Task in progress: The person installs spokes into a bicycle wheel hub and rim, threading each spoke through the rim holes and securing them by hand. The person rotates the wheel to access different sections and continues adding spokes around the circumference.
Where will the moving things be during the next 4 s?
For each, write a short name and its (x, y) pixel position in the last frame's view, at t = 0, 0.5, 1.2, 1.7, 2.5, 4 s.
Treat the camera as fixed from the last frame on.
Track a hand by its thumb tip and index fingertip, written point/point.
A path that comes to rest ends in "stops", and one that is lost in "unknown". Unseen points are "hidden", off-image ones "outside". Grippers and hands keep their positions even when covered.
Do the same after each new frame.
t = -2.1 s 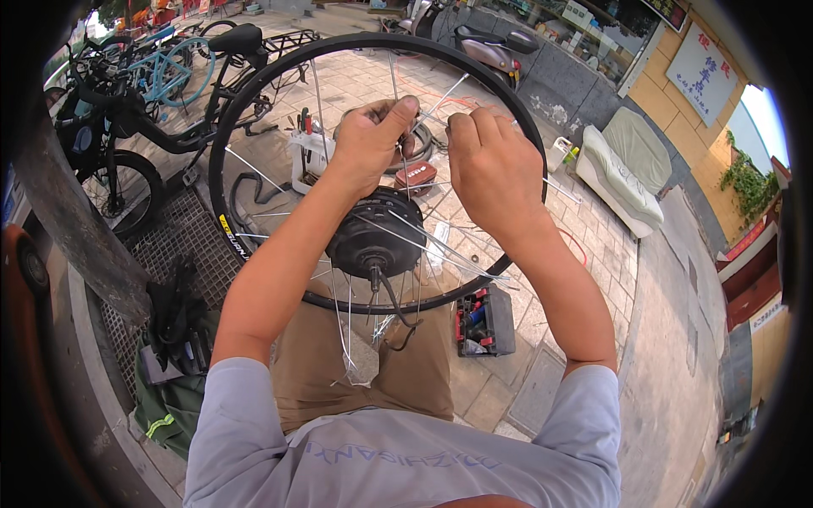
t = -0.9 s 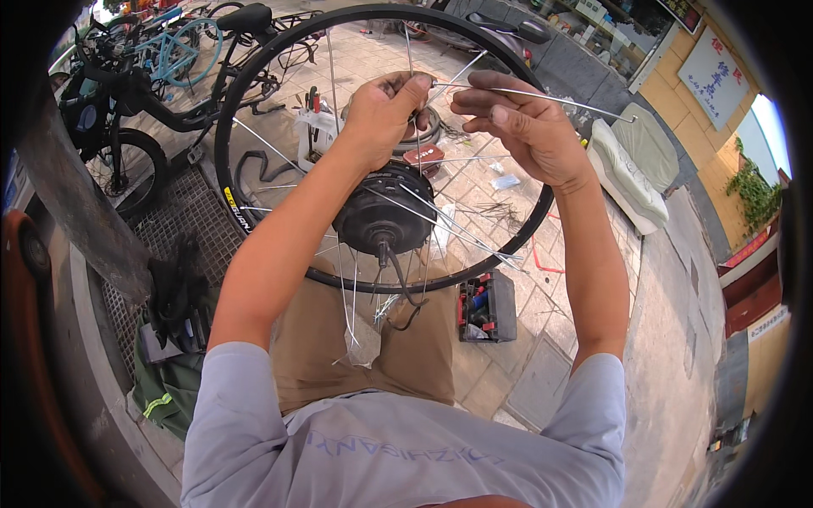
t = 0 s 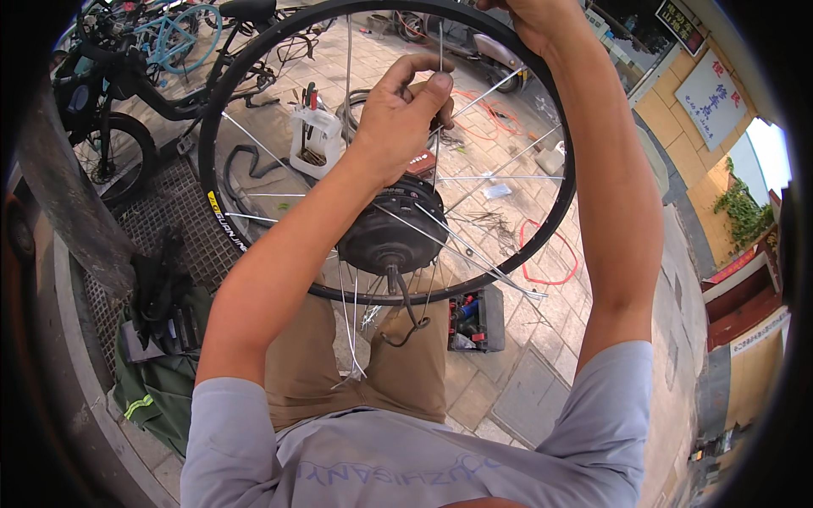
left hand: (453, 81)/(449, 73) (452, 81)/(450, 72) (446, 57)/(438, 39) (446, 59)/(440, 44) (442, 67)/(444, 49) (441, 36)/(445, 40)

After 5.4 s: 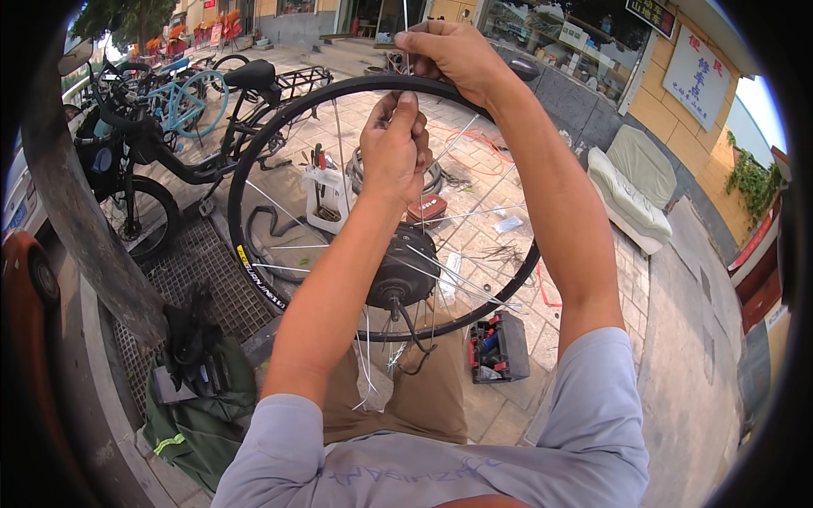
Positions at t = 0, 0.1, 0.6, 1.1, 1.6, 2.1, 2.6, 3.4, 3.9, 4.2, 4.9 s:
right hand: (395, 40)/(401, 48) (397, 41)/(401, 47) (387, 53)/(404, 57) (398, 42)/(401, 47) (401, 49)/(402, 51) (401, 50)/(402, 48) (400, 46)/(400, 47) (398, 45)/(390, 47) (395, 41)/(393, 39) (394, 40)/(395, 43) (414, 24)/(402, 32)

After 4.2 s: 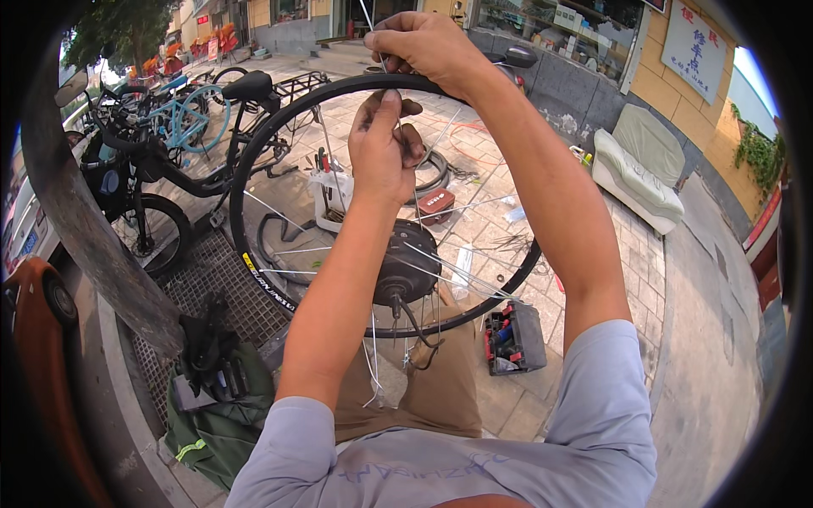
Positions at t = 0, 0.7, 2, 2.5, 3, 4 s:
black bicycle wheel with hub motor: (389, 234) (388, 231) hidden (290, 244) (231, 276) (412, 221)
silver spoke: (371, 25) (392, 23) hidden (444, 338) (396, 352) hidden
right hand: (369, 42)/(372, 44) (388, 23)/(379, 32) (544, 227)/(537, 220) (448, 350)/(446, 354) (413, 361)/(411, 360) (496, 283)/(492, 283)

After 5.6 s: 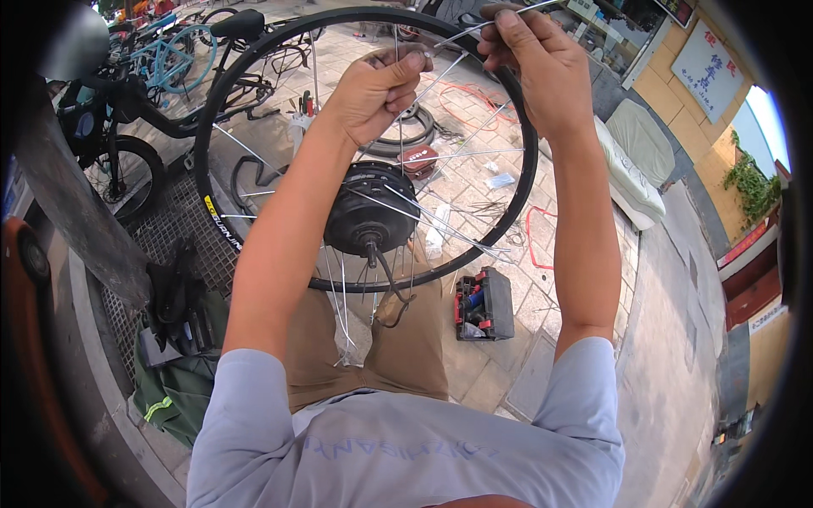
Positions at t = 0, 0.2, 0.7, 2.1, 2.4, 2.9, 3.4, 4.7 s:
black bicycle wheel with hub motor: (367, 180) (368, 180) (373, 181) (362, 192) (316, 187) (270, 190) (360, 183) (362, 195)
silver spoke: (489, 23) (505, 13) (480, 20) hidden (444, 333) (434, 367) hidden hidden
left hand: (420, 58)/(426, 65) (415, 52)/(426, 64) (420, 59)/(426, 62) (359, 28)/(365, 39) (326, 13)/(313, 29) (329, 1)/(319, 15) (357, 21)/(369, 35) (408, 54)/(417, 41)
right hand: (510, 10)/(497, 21) (496, 18)/(475, 17) (475, 23)/(477, 33) (533, 205)/(531, 216) (445, 353)/(446, 355) (405, 296)/(404, 302) (424, 289)/(424, 295) (523, 36)/(513, 44)

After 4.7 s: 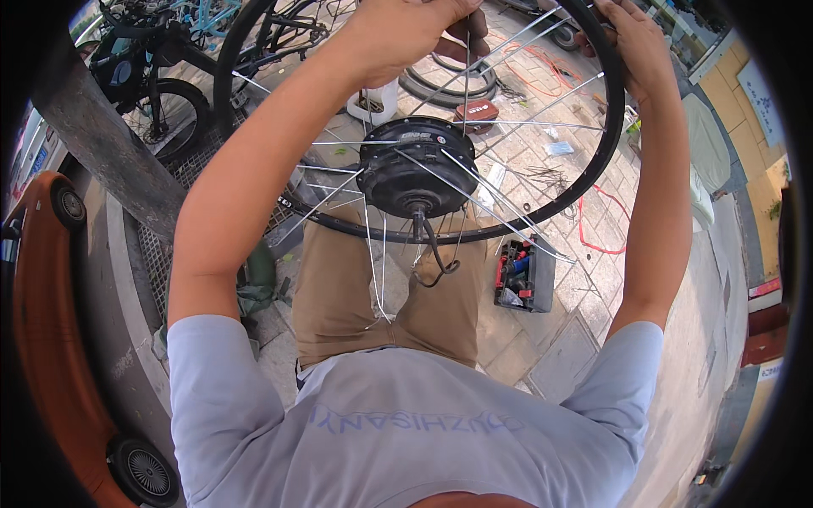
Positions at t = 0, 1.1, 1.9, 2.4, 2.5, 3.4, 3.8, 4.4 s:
black bicycle wheel with hub motor: (418, 140) (432, 111) (446, 115) (433, 109) (430, 110) (422, 113) (428, 112) (454, 108)
right hand: (601, 0)/(591, 6) (463, 19)/(448, 27) (458, 25)/(448, 33) (453, 30)/(438, 37) (452, 30)/(437, 37) (424, 52)/(419, 62) (415, 56)/(410, 65) (415, 71)/(411, 80)

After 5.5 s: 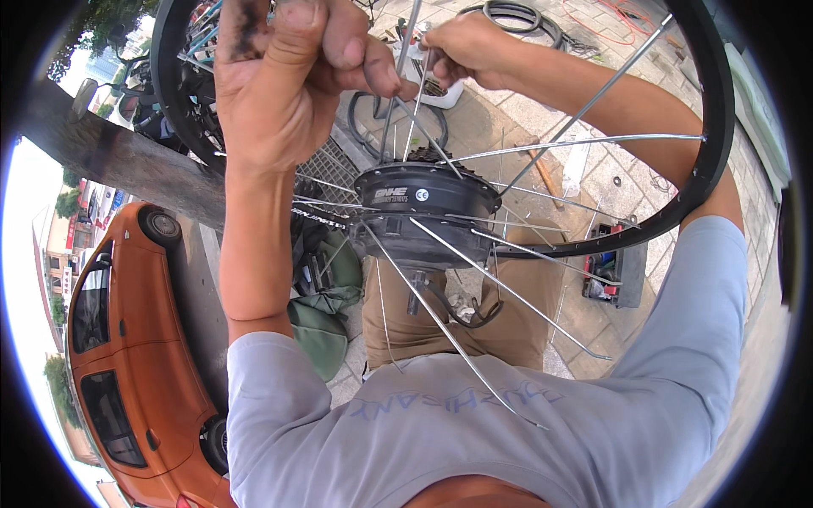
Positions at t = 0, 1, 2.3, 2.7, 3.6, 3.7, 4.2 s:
black bicycle wheel with hub motor: (427, 178) (440, 177) (428, 184) (440, 178) (436, 187) stops
silver spoke: (415, 112) (417, 155) (416, 218) (336, 182) (556, 227) (529, 267) (271, 216)
left hand: (290, 4)/outside outside outside (424, 4)/outside (459, 22)/outside (460, 29)/(479, 4) (417, 32)/(445, 9)
right hand: (422, 35)/(422, 46) (419, 89)/(429, 106) (458, 293)/(402, 273) (314, 205)/(330, 170) (595, 261)/(571, 200) (546, 279)/(525, 225) (291, 240)/(274, 212)

